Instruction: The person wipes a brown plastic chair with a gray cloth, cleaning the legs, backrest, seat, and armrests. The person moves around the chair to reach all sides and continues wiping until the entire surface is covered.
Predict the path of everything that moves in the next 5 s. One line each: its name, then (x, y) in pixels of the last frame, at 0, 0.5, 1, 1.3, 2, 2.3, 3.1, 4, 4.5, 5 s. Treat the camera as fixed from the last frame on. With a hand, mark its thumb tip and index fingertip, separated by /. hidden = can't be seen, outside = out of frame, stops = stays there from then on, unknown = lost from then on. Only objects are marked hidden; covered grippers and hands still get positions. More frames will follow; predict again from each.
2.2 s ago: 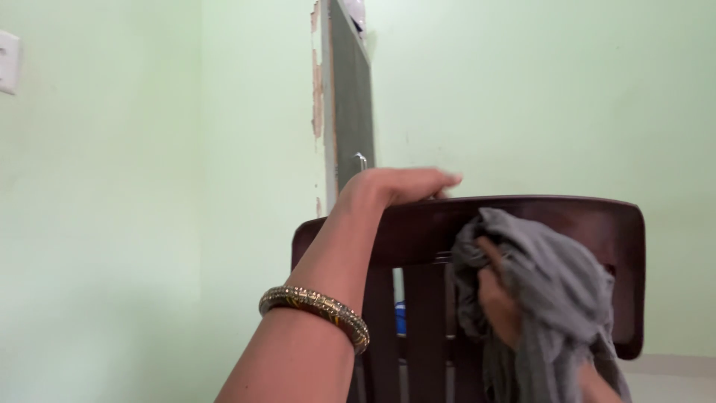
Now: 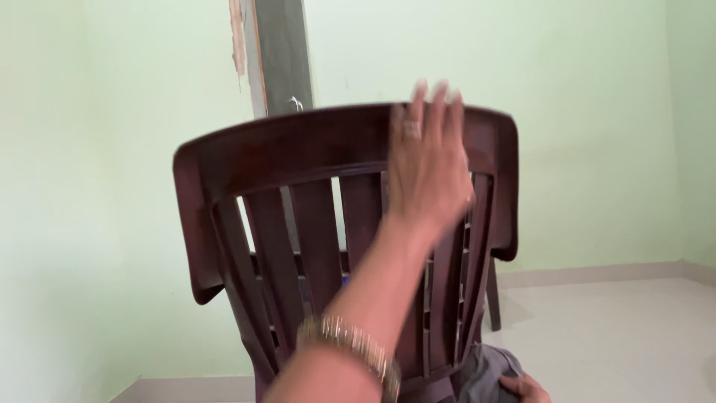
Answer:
gray cloth: (487, 375) (471, 338) (446, 277) (417, 206) (403, 303) (408, 324) (371, 309) (382, 346) outside (358, 395)
brown plastic chair: (352, 263) (365, 268) (365, 268) (365, 268) (365, 268) (365, 268) (376, 255) stops

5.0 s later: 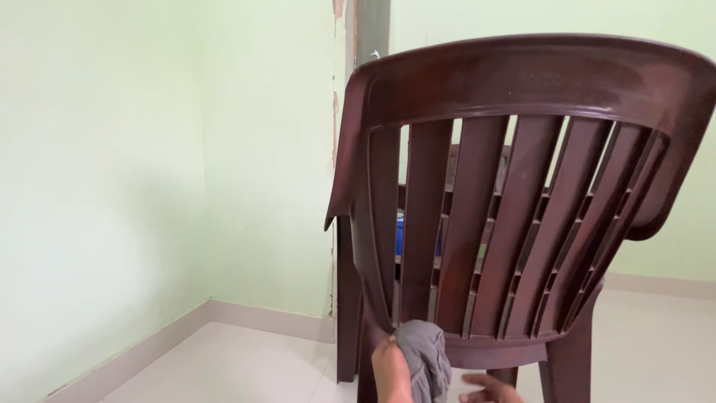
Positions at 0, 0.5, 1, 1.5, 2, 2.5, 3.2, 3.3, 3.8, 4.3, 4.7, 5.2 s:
gray cloth: (423, 358) (439, 369) (460, 356) (426, 341) (440, 341) (432, 339) (451, 402) (455, 399) (475, 345) (456, 347) (413, 325) (445, 346)
brown plastic chair: (498, 235) (498, 235) (498, 235) (498, 235) (498, 235) (498, 235) (498, 235) (498, 235) (498, 235) (498, 235) (495, 232) (518, 235)
left hand: (395, 335)/(414, 331) (382, 347)/(378, 349) (455, 347)/(462, 353) (415, 323)/(410, 331) (436, 342)/(432, 320) (425, 334)/(420, 329) (434, 346)/(433, 340) (440, 364)/(439, 359) (448, 342)/(429, 316) (424, 348)/(425, 323) (387, 325)/(373, 301) (423, 336)/(409, 307)
right hand: (470, 385)/(471, 373) (492, 339)/(499, 345) (464, 316)/(461, 316) (444, 336)/(446, 323) (450, 346)/(440, 324) (445, 352)/(439, 331) (459, 358)/(452, 339) (460, 374)/(454, 358) (474, 345)/(486, 318) (450, 366)/(451, 329) (415, 341)/(408, 297) (434, 356)/(454, 325)

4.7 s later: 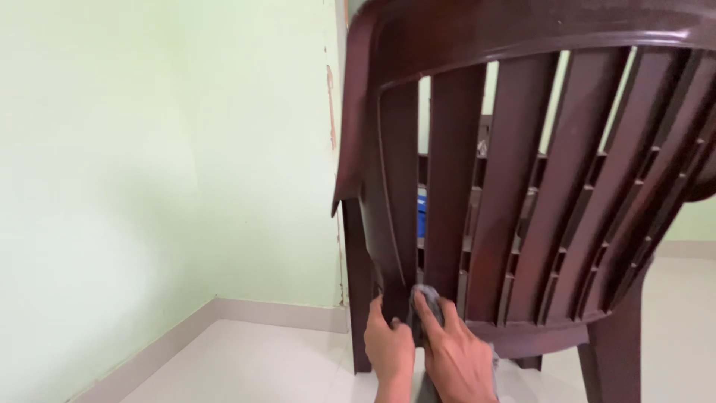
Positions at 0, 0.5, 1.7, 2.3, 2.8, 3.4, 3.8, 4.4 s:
gray cloth: (425, 319) (461, 338) (532, 373) (568, 387) outside (624, 394) (637, 399) outside
brown plastic chair: (520, 207) (547, 209) (618, 225) (630, 221) stops
left hand: (395, 320)/(378, 294) (436, 329)/(418, 298) (508, 336)/(498, 332) (534, 346)/(516, 331) (594, 361)/(569, 346) (583, 308)/(586, 312) (610, 351)/(590, 318) (603, 353)/(600, 342)
right hand: (428, 337)/(417, 288) (450, 349)/(469, 313) (542, 383)/(540, 337) (571, 399)/(564, 333) (623, 396)/(601, 360) (599, 402)/(602, 355) outside/(611, 362) outside/(601, 350)

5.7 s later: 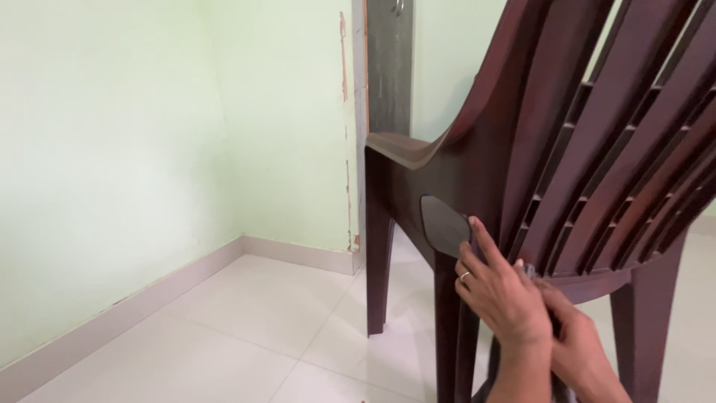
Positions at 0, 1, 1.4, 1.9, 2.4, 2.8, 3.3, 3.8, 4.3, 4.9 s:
gray cloth: (543, 330) (554, 199) (548, 202) (583, 121) (566, 133) (547, 161) (597, 161) (584, 145) (545, 210) (550, 227)
brown plastic chair: (554, 179) (585, 187) (589, 185) (619, 178) (598, 182) (606, 184) (573, 185) (606, 185) (594, 189) (598, 186)
left hand: (519, 262)/(467, 221) (508, 146)/(458, 150) (522, 151)/(504, 124) (532, 51)/(492, 38) (511, 17)/(499, 62) (501, 23)/(495, 72) (499, 15)/(503, 78) (531, 10)/(525, 103) (521, 30)/(524, 74) (496, 98)/(480, 147)
right hand: (526, 321)/(535, 282) (531, 154)/(524, 88) (562, 176)/(557, 107) (544, 50)/outside (603, 40)/outside (524, 95)/(541, 33) (670, 48)/(658, 14) (553, 82)/(557, 37) (521, 196)/(499, 151) (536, 186)/(496, 151)

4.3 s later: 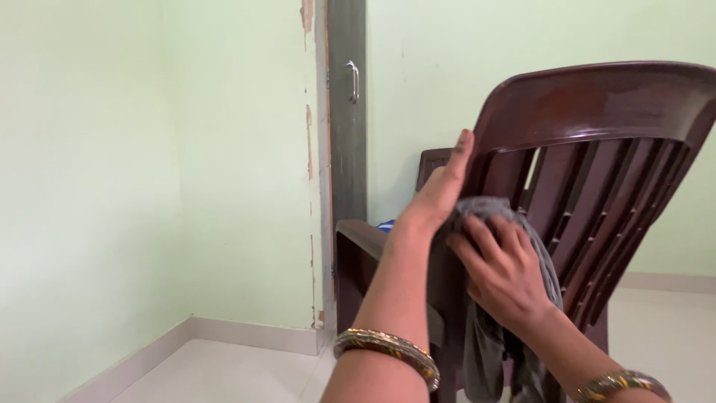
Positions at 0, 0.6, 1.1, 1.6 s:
gray cloth: (501, 285) (507, 301) (478, 323) (478, 321)
brown plastic chair: (537, 257) (539, 255) (536, 244) (522, 256)
left hand: (466, 134)/(469, 161) (450, 186)/(437, 221) (453, 184)/(428, 243) (441, 202)/(432, 254)
right hand: (479, 271)/(456, 232) (490, 261)/(453, 230) (473, 317)/(437, 294) (461, 279)/(434, 257)

